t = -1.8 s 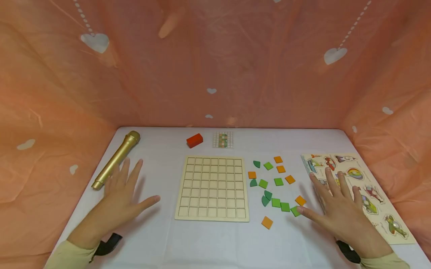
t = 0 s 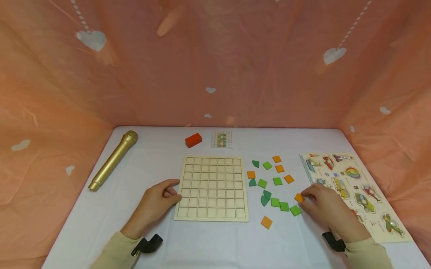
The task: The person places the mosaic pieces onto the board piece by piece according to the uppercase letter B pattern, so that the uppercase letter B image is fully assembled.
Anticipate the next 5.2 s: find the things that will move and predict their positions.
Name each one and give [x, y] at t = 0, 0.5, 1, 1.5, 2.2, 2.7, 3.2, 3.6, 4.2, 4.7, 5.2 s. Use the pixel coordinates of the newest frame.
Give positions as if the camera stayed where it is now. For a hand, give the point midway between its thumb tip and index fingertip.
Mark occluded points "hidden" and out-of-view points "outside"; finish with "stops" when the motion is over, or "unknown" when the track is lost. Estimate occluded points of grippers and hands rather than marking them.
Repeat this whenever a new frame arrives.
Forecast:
orange square mosaic tile: [299, 197] [282, 187] [226, 173] [206, 167] stops
right hand: [298, 201] [280, 189] [226, 175] [206, 169] [204, 170] [203, 170] [233, 166] [268, 166] [277, 167] [269, 166] [267, 168]

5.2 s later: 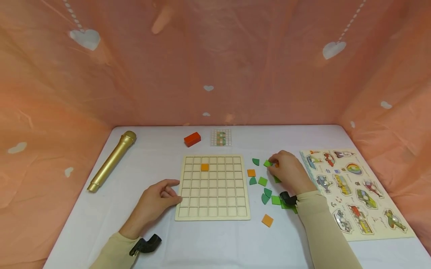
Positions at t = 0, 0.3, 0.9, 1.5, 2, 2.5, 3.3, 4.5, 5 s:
light green square mosaic tile: [267, 164] [261, 163] [217, 164] [213, 166] stops
right hand: [266, 166] [260, 165] [216, 165] [213, 167] [212, 167] [212, 167] [255, 167] [264, 194] [259, 198]

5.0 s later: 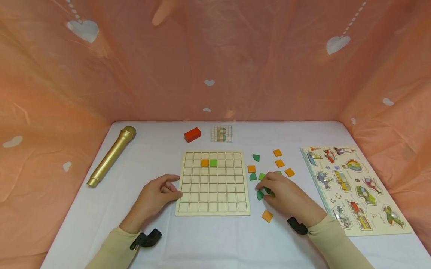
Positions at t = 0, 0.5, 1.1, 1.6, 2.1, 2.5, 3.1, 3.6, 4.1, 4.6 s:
teal quarter-circle mosaic tile: [260, 195] [256, 193] [255, 190] [233, 171] [223, 161] [221, 162] stops
right hand: [259, 194] [260, 195] [252, 192] [231, 173] [220, 164] [217, 164] [217, 164] [218, 165] [219, 166] [237, 166]

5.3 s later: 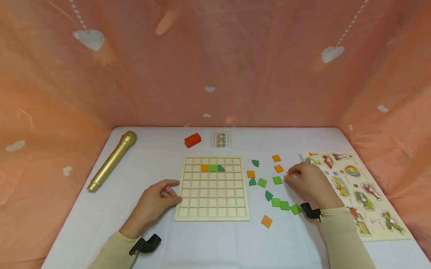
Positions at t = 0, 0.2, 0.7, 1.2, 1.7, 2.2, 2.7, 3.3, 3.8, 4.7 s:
orange square mosaic tile: [288, 177] [288, 176] [289, 176] [276, 172] [231, 169] [220, 175] stops
right hand: [284, 176] [285, 177] [289, 178] [275, 174] [232, 171] [220, 176] [219, 176] [220, 177] [219, 176] [246, 167]

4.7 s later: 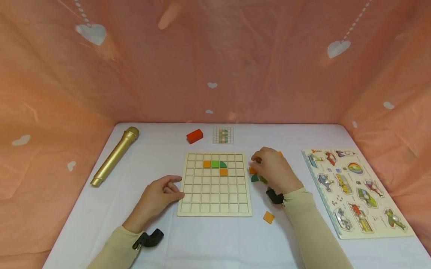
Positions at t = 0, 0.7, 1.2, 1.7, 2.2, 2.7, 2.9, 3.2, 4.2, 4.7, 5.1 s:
teal quarter-circle mosaic tile: [271, 192] [271, 192] [271, 190] [269, 189] [258, 183] [228, 179] [225, 179] stops
right hand: [249, 164] [268, 180] [270, 194] [268, 191] [257, 185] [226, 181] [223, 181] stops

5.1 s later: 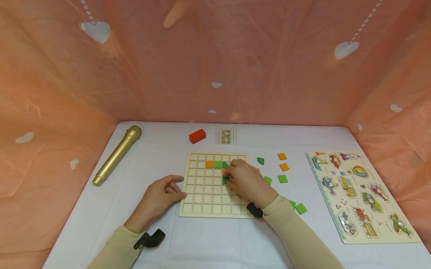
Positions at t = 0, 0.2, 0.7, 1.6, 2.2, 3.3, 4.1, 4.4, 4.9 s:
light green square mosaic tile: [283, 179] [283, 179] [283, 179] [283, 179] [284, 178] [223, 173] [216, 180] stops
right hand: [223, 181] [223, 181] [232, 173] [278, 176] [281, 180] [222, 175] [215, 182] stops

